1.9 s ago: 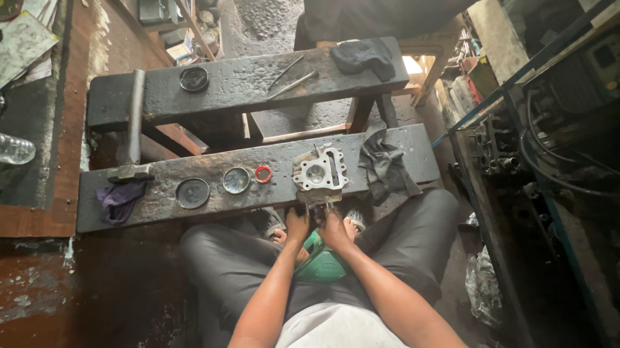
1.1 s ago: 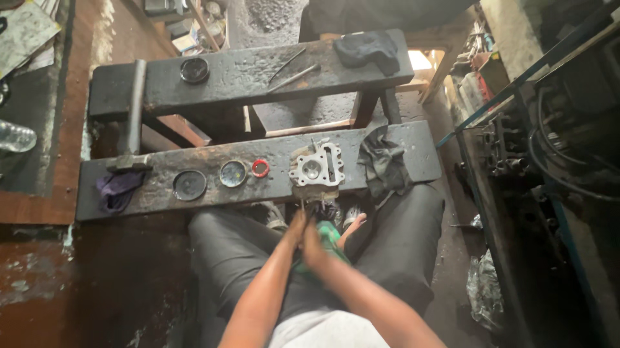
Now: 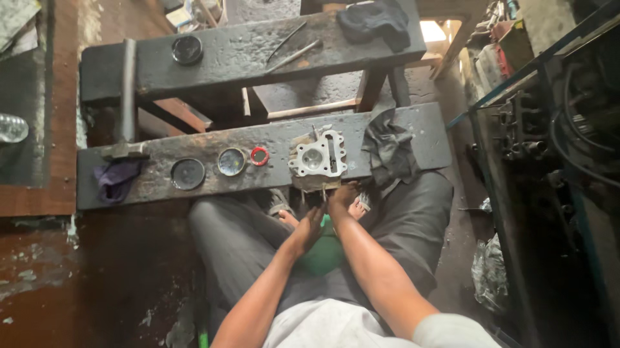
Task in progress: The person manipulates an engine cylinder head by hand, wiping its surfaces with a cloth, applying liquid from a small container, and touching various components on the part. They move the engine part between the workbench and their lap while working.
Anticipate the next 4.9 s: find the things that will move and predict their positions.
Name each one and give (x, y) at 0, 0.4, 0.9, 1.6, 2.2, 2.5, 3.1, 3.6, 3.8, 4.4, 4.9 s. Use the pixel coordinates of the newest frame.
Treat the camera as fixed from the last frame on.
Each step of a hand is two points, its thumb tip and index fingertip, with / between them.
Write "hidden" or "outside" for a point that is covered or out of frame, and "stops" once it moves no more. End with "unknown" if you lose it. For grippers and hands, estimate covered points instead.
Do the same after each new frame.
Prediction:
left hand: (312, 206)/(326, 207) (314, 203)/(326, 205) (312, 203)/(325, 207) (313, 195)/(314, 200) (318, 201)/(332, 206) (315, 195)/(323, 200) (312, 199)/(318, 202) (317, 198)/(323, 201) (316, 200)/(322, 203) (318, 216)/(317, 207) (243, 184)/(217, 166)
right hand: (341, 181)/(344, 183) (339, 184)/(344, 185) (336, 179)/(344, 179) (309, 208)/(316, 205) (328, 189)/(338, 188) (310, 210)/(319, 206) (316, 198)/(326, 195) (315, 200)/(325, 196) (321, 193)/(330, 188) (347, 173)/(350, 169) (339, 196)/(335, 190)

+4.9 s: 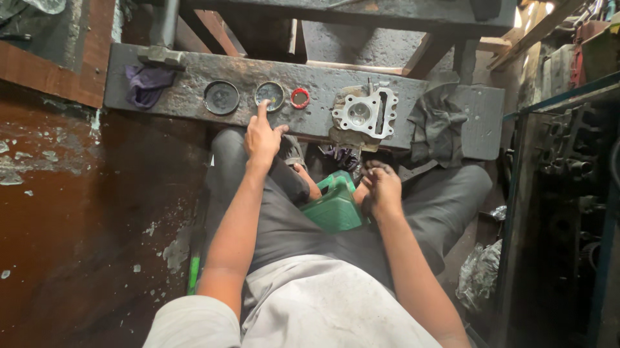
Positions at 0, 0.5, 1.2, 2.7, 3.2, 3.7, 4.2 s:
left hand: (287, 128)/(266, 102) (287, 130)/(271, 105) (288, 130)/(268, 107) (346, 164)/(356, 126) (349, 165)/(359, 124) (359, 164)/(361, 129) (369, 165)/(362, 131)
right hand: (375, 170)/(372, 163) (349, 168)/(348, 165) (350, 169)/(349, 166) (350, 168)/(356, 162) (353, 172)/(353, 165) (350, 169)/(355, 161) (350, 169)/(352, 168)

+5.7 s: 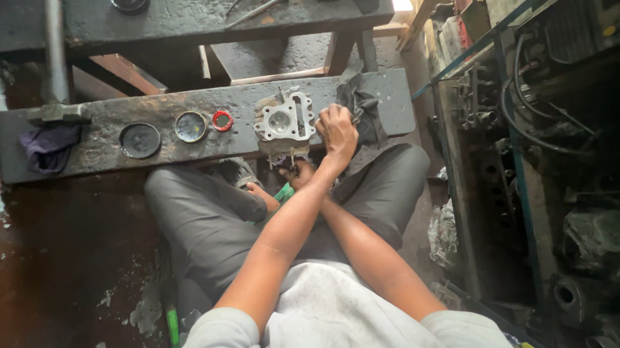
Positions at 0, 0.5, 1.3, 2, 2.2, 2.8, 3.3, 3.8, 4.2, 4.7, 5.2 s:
left hand: (352, 124)/(350, 117) (361, 151)/(356, 123) (286, 179)/(278, 171) (292, 170)/(286, 167) (291, 171)/(288, 167) (291, 170)/(288, 166) (289, 175)/(278, 164) (280, 169)/(287, 170) (279, 173)/(287, 176) (275, 168)/(284, 172) (282, 188)/(281, 170)
right hand: (280, 173)/(287, 167) (284, 170)/(292, 165) (294, 174)/(295, 165) (295, 174)/(302, 160) (295, 177)/(298, 166) (297, 174)/(298, 164) (306, 155)/(309, 153) (303, 142)/(304, 145) (305, 145)/(308, 148) (300, 145)/(303, 148) (291, 159)/(295, 161)

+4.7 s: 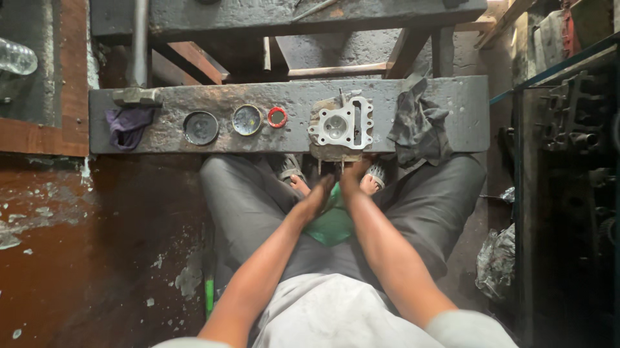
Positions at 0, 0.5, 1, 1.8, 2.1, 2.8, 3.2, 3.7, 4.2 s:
metal engine valve: (335, 129) (338, 132) (337, 135) (337, 137) (332, 142) (336, 144) stops
left hand: (324, 174)/(332, 178) (328, 194)/(329, 176) (328, 176)/(333, 184) (328, 183)/(323, 185) (326, 182)/(322, 184) (330, 182)/(339, 182) (334, 183)/(322, 181) (341, 180)/(337, 184) (333, 179)/(319, 176)
right hand: (353, 154)/(355, 156) (342, 167)/(345, 168) (336, 177)/(340, 177) (356, 163)/(360, 167) (336, 176)/(341, 178) (338, 182)/(342, 185) (349, 169)/(353, 175) (341, 174)/(344, 179) (335, 176)/(338, 182)

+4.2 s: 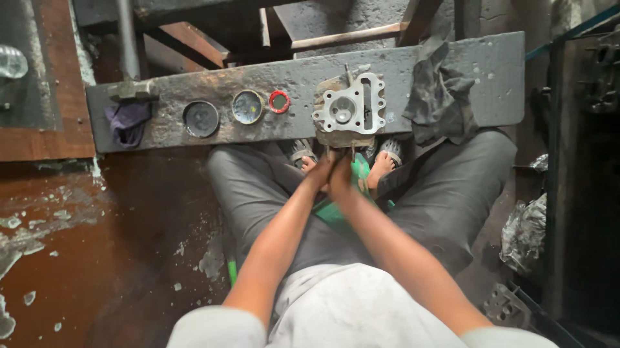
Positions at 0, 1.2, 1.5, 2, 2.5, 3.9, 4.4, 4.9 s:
metal engine valve: (343, 115) (340, 116) (342, 108) (342, 105) (342, 105) (334, 105) stops
left hand: (340, 155)/(326, 152) (332, 155)/(330, 154) (334, 147)/(334, 146) (333, 170)/(331, 166) (264, 139)/(241, 111) (303, 163)/(289, 130) (329, 173)/(328, 131) (331, 171)/(329, 127)
right hand: (342, 153)/(346, 157) (347, 150)/(349, 156) (332, 156)/(335, 161) (367, 128)/(364, 134) (369, 156)/(365, 154) (340, 162)/(346, 158) (337, 165)/(346, 156) (346, 167)/(343, 154)

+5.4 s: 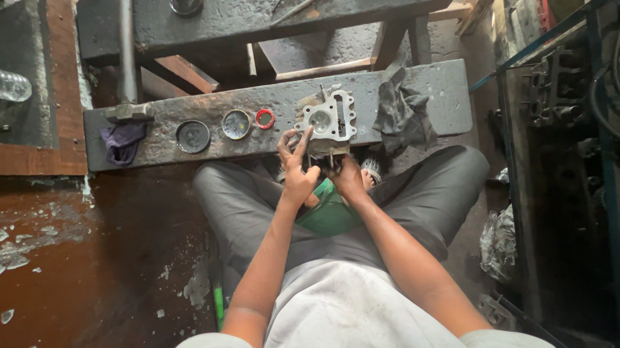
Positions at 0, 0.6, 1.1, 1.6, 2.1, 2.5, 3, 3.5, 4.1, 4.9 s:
metal engine valve: (321, 124) (321, 122) (322, 124) (321, 125) (322, 124) (321, 125) (320, 117) (321, 117) (326, 116) (331, 116)
left hand: (314, 168)/(310, 128) (321, 167)/(310, 127) (315, 169)/(313, 128) (313, 169)/(312, 127) (312, 165)/(316, 129) (313, 164)/(315, 125) (416, 134)/(412, 103) (409, 117)/(404, 112) (331, 180)/(330, 169) (328, 161)/(322, 161)
right hand: (325, 172)/(334, 162) (333, 170)/(332, 160) (320, 176)/(325, 170) (326, 174)/(332, 164) (321, 175)/(329, 172) (322, 174)/(325, 169) (337, 172)/(335, 161) (336, 168)/(335, 159) (333, 172)/(338, 157) (336, 180)/(333, 170)

